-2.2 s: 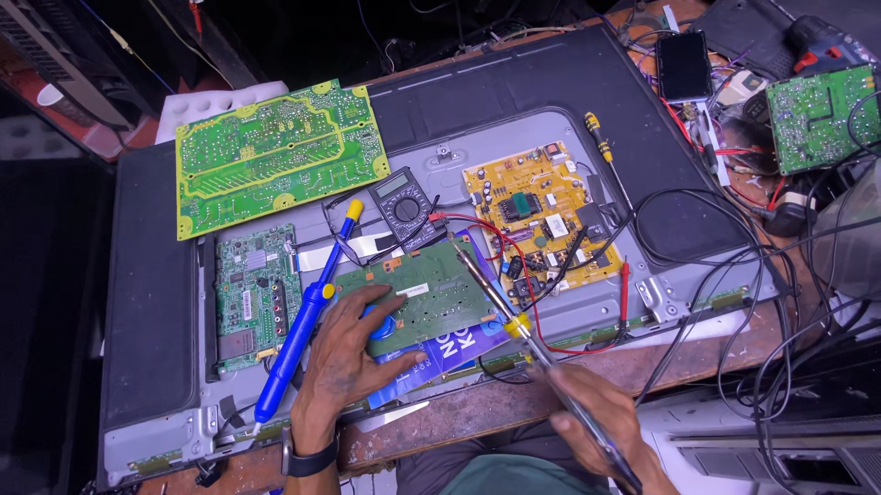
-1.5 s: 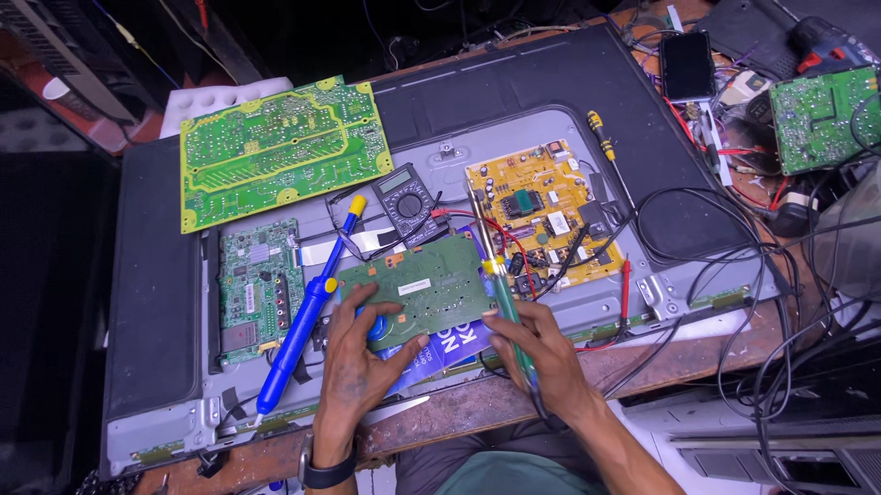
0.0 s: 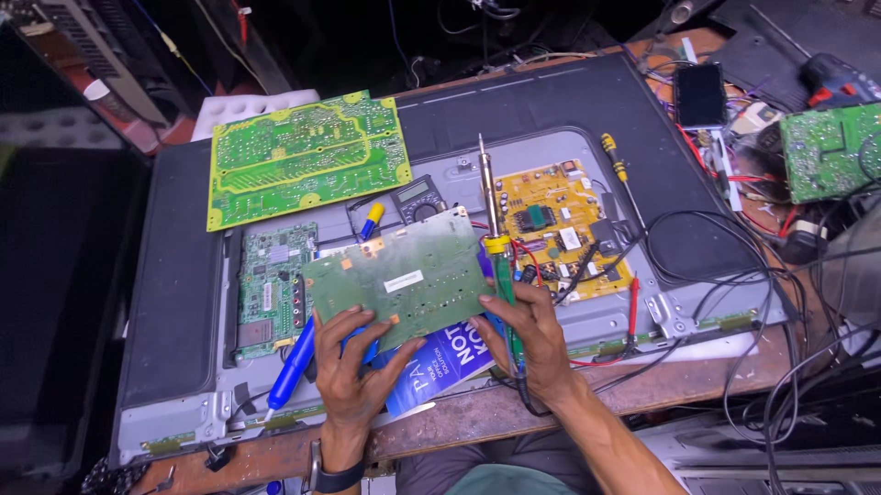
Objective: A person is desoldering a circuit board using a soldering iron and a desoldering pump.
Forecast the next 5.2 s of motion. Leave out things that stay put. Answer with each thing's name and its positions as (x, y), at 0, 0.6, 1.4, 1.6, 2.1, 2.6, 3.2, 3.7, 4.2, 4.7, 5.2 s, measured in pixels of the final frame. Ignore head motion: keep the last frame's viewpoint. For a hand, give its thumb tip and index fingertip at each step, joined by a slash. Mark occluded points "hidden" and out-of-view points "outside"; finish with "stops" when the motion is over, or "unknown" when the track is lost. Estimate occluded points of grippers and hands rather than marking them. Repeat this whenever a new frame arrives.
green-handled soldering iron: (504, 278) (513, 280) (512, 294) (505, 290) (475, 300) (487, 293) (520, 324) (554, 387) (559, 400) stops
small green circuit board with white label: (399, 282) (400, 283) (425, 301) (423, 300) (426, 291) stops
blue solder wire spool: (359, 345) (363, 350) (382, 358) (378, 360) (422, 346) (431, 341) (419, 329) (430, 323) (435, 323) stops
left hand: (418, 343)/(387, 327) (420, 349)/(383, 329) (420, 365)/(405, 344) (410, 353)/(397, 346) (469, 359)/(443, 338) (474, 347)/(450, 328) (445, 315)/(438, 316) (452, 313)/(444, 316) (455, 313)/(447, 316) stops
right hand: (478, 321)/(486, 300) (481, 329)/(499, 304) (492, 338)/(498, 312) (492, 335)/(492, 309) (482, 351)/(466, 328) (485, 331)/(479, 322) (519, 354)/(527, 319) (563, 411)/(566, 386) (569, 418)/(570, 398) stops

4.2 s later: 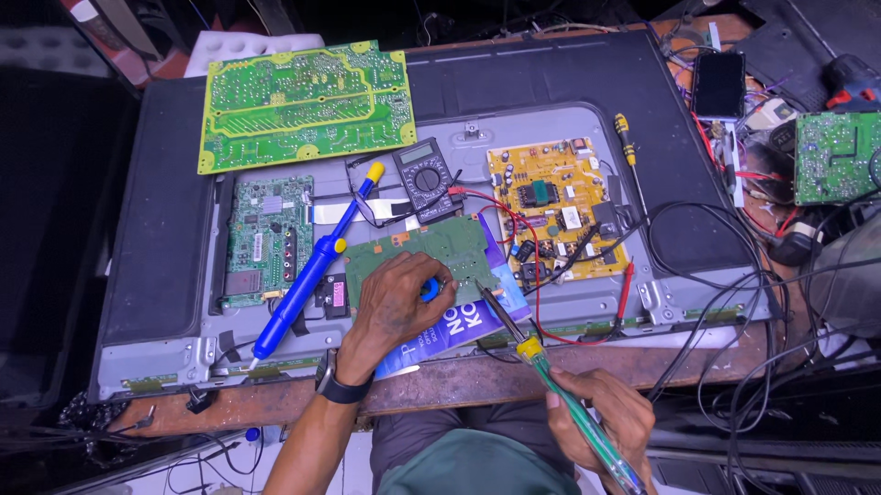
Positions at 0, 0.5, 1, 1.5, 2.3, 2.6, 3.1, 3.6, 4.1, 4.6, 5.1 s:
right hand: (554, 392)/(557, 373) (556, 396)/(556, 377) (555, 390)/(555, 372) (555, 389)/(554, 375) (549, 391)/(549, 375) (548, 395)/(548, 378) (547, 396)/(546, 379) stops

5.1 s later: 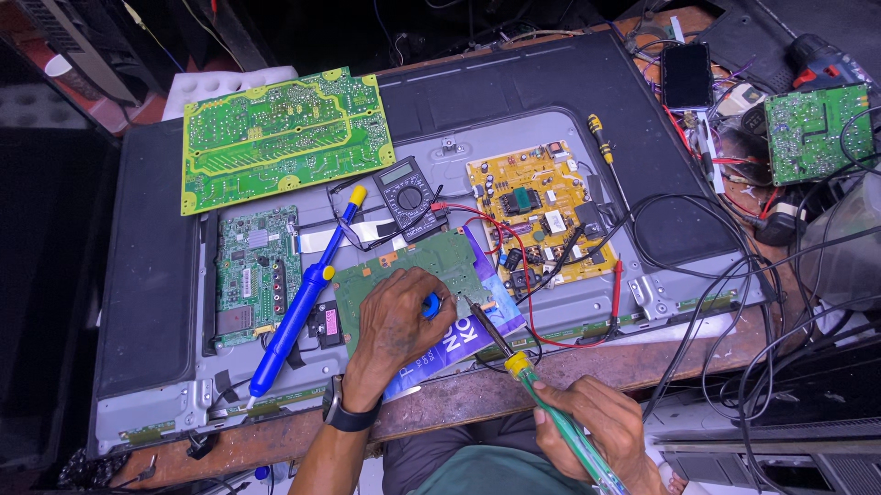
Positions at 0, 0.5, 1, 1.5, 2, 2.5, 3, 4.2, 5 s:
green-handled soldering iron: (534, 385) (534, 384) (558, 368) (560, 365) (558, 357) (497, 291) (481, 284) (492, 294) (486, 294)
blue solder wire spool: (429, 304) (430, 307) (431, 308) (432, 313) (425, 312) (420, 316) (408, 319) hidden hidden
black-framed eyeglasses: (362, 230) (362, 230) (362, 230) (362, 230) (362, 230) (362, 230) (362, 230) (362, 230) (325, 215)
left hand: (445, 299)/(441, 301) (446, 301)/(442, 305) (446, 303)/(443, 304) (467, 318)/(443, 308) (460, 317)/(437, 304) (454, 317)/(432, 305) (443, 319)/(421, 308) (390, 231)/(385, 229) (445, 196)/(387, 203)
right hand: (540, 411)/(536, 390) (540, 407)/(537, 389) (566, 384)/(560, 366) (566, 373)/(559, 357) (568, 370)/(561, 351) (484, 311)/(480, 295) (467, 311)/(466, 286) (467, 355)/(480, 299) (457, 347)/(474, 295)

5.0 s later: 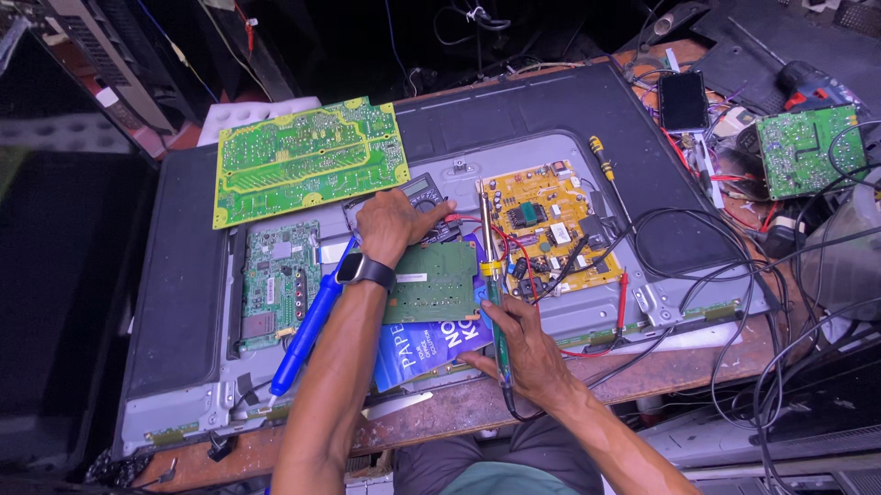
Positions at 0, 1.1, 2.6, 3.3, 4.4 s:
green-handled soldering iron: (496, 301) (504, 276) (478, 254) (488, 285) (501, 272)
small green circuit board with white label: (424, 283) (429, 236) (412, 244) (425, 265) (428, 273)
black digital multimeter: (425, 201) (443, 160) stops
blue notebook with white lettering: (429, 342) (438, 278) (432, 284) (429, 301) (448, 285)
blue solder wire spool: hidden (408, 246) hidden hidden (350, 339)
black-framed eyeglasses: (352, 217) hidden (380, 240) stops
left hand: (457, 210)/(403, 218) (436, 249)/(429, 230) (419, 311)/(423, 310) (418, 334)/(416, 324) (385, 351)/(366, 316)
right hand: (469, 353)/(485, 301) (480, 318)/(493, 277) (471, 278)/(465, 252) (490, 312)/(478, 292) (492, 305)/(495, 275)

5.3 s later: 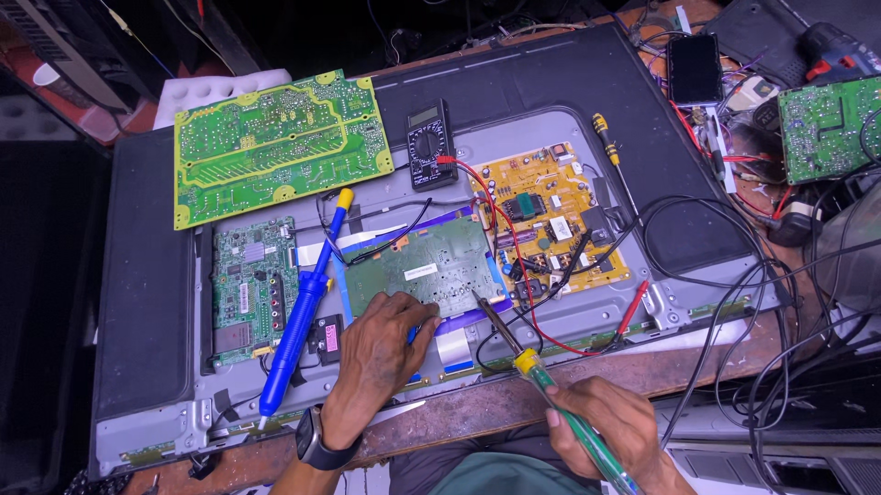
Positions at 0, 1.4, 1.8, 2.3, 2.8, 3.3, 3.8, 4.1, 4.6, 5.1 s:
green-handled soldering iron: (545, 385) (546, 369) (545, 370) (544, 369) (542, 366) (547, 366) (528, 318) (529, 284) (528, 303) (541, 237)
blue and yellow desoldering pump: (304, 301) (304, 301) (304, 301) (304, 301) (304, 301) (304, 298) (250, 332) (207, 363) (105, 359) (308, 326)
blue solder wire spool: (413, 334) (416, 328) (417, 326) (399, 325) (356, 329) (319, 333) stops
black-framed eyeglasses: (359, 243) (359, 243) (359, 243) (359, 243) (359, 243) (359, 243) (359, 243) (319, 256) (278, 258) (302, 253)
left hand: (436, 318)/(431, 313) (437, 315)/(433, 312) (437, 315)/(434, 313) (432, 316)/(424, 309) (330, 298)/(324, 274) (310, 300)/(297, 300) (266, 331)/(240, 317) (231, 363)/(204, 345) (161, 318)/(159, 328) (320, 345)/(321, 284)
right hand: (554, 411)/(550, 395) (552, 389)/(551, 371) (551, 391)/(549, 374) (551, 391)/(548, 374) (550, 389)/(548, 367) (554, 392)/(552, 369) (526, 339)/(523, 313) (534, 307)/(533, 280) (534, 328)/(533, 300) (546, 265)/(542, 239)

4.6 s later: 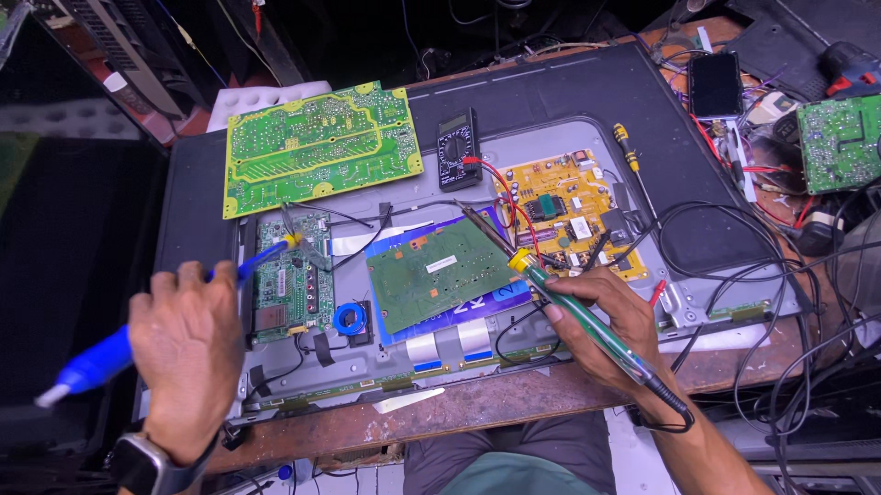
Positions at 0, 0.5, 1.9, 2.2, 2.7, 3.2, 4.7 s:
green-handled soldering iron: (548, 287) (562, 226) (532, 303) (520, 320) (505, 321) (555, 289) (570, 301)
blue and yellow desoldering pump: (172, 316) (341, 303) (429, 378) (445, 397) (447, 399) (408, 333) (403, 287)
black-framed eyeglasses: (319, 242) (342, 239) stops
left hand: (216, 289)/(213, 298) (352, 324)/(356, 269) (479, 409)/(429, 366) (503, 419)/(462, 380) (533, 420)/(491, 379) (382, 332)/(435, 310) (408, 292)/(400, 280)
right hand: (553, 310)/(552, 285) (566, 251)/(563, 228) (570, 325)/(536, 309) (548, 344)/(517, 327) (523, 349)/(501, 324) (557, 307)/(553, 273) (576, 321)/(570, 294)

